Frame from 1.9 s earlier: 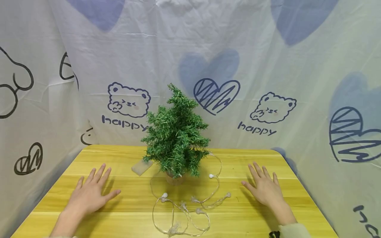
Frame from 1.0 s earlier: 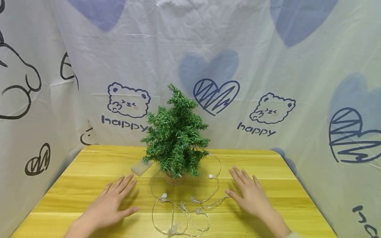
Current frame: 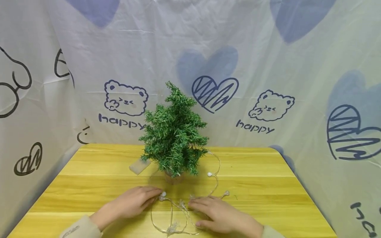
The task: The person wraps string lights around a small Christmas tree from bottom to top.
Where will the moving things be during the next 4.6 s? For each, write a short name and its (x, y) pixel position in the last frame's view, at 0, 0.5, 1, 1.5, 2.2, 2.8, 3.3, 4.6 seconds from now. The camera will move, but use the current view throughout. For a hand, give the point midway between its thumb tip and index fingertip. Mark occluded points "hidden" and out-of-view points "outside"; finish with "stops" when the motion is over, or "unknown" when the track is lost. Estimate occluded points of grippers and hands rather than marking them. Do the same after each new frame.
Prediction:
clear string lights with white bulbs: (182, 206) (184, 207) (189, 210) (182, 213) (174, 209) (178, 209) (199, 209) (198, 171)
left hand: (160, 191) (159, 193) (157, 190) (152, 192) (162, 224) (162, 213) (156, 190) (148, 162)
right hand: (190, 208) (190, 210) (198, 209) (204, 204) (190, 227) (195, 213) (206, 199) (248, 170)

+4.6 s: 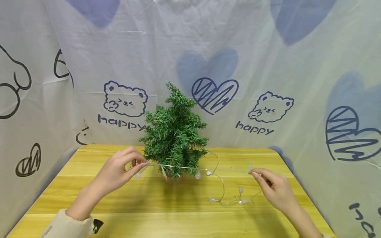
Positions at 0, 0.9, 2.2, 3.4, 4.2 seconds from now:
clear string lights with white bulbs: (198, 172) (201, 173) (198, 161) (198, 157) (192, 151)
left hand: (148, 163) (150, 161) (144, 154) (141, 146) (165, 93)
right hand: (248, 171) (248, 172) (237, 147) (217, 122) (206, 108)

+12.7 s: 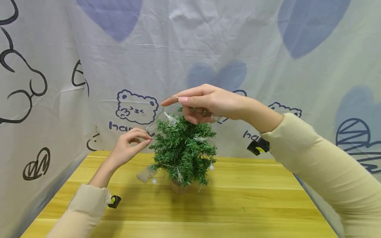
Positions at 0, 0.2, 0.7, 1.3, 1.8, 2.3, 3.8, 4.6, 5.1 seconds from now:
clear string lights with white bulbs: (179, 126) (185, 123) (197, 136) (215, 137) (227, 145) (247, 138) (242, 140) (253, 152) (248, 156)
left hand: (152, 140) (154, 146) (152, 150) (190, 131) (216, 139) (233, 133) (228, 143) (245, 142) (239, 146)
right hand: (171, 103) (181, 107) (198, 126) (217, 129) (229, 133) (248, 132) (255, 146) (259, 135) (255, 143)

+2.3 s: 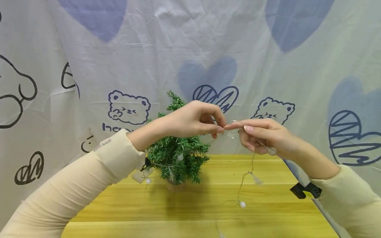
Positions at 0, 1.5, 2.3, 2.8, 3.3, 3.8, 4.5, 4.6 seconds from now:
clear string lights with white bulbs: (232, 134) (229, 137) (242, 148) (235, 153) (222, 155) (229, 158) (231, 136) (231, 133)
left hand: (219, 130) (215, 140) (233, 139) (226, 143) (216, 147) (211, 156) (214, 139) (213, 131)
right hand: (233, 129) (242, 142) (248, 131) (244, 139) (242, 140) (251, 147) (246, 127) (245, 120)

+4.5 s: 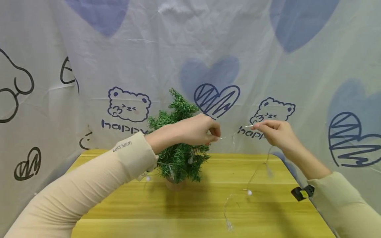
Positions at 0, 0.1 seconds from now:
left hand: (216, 139) (216, 130)

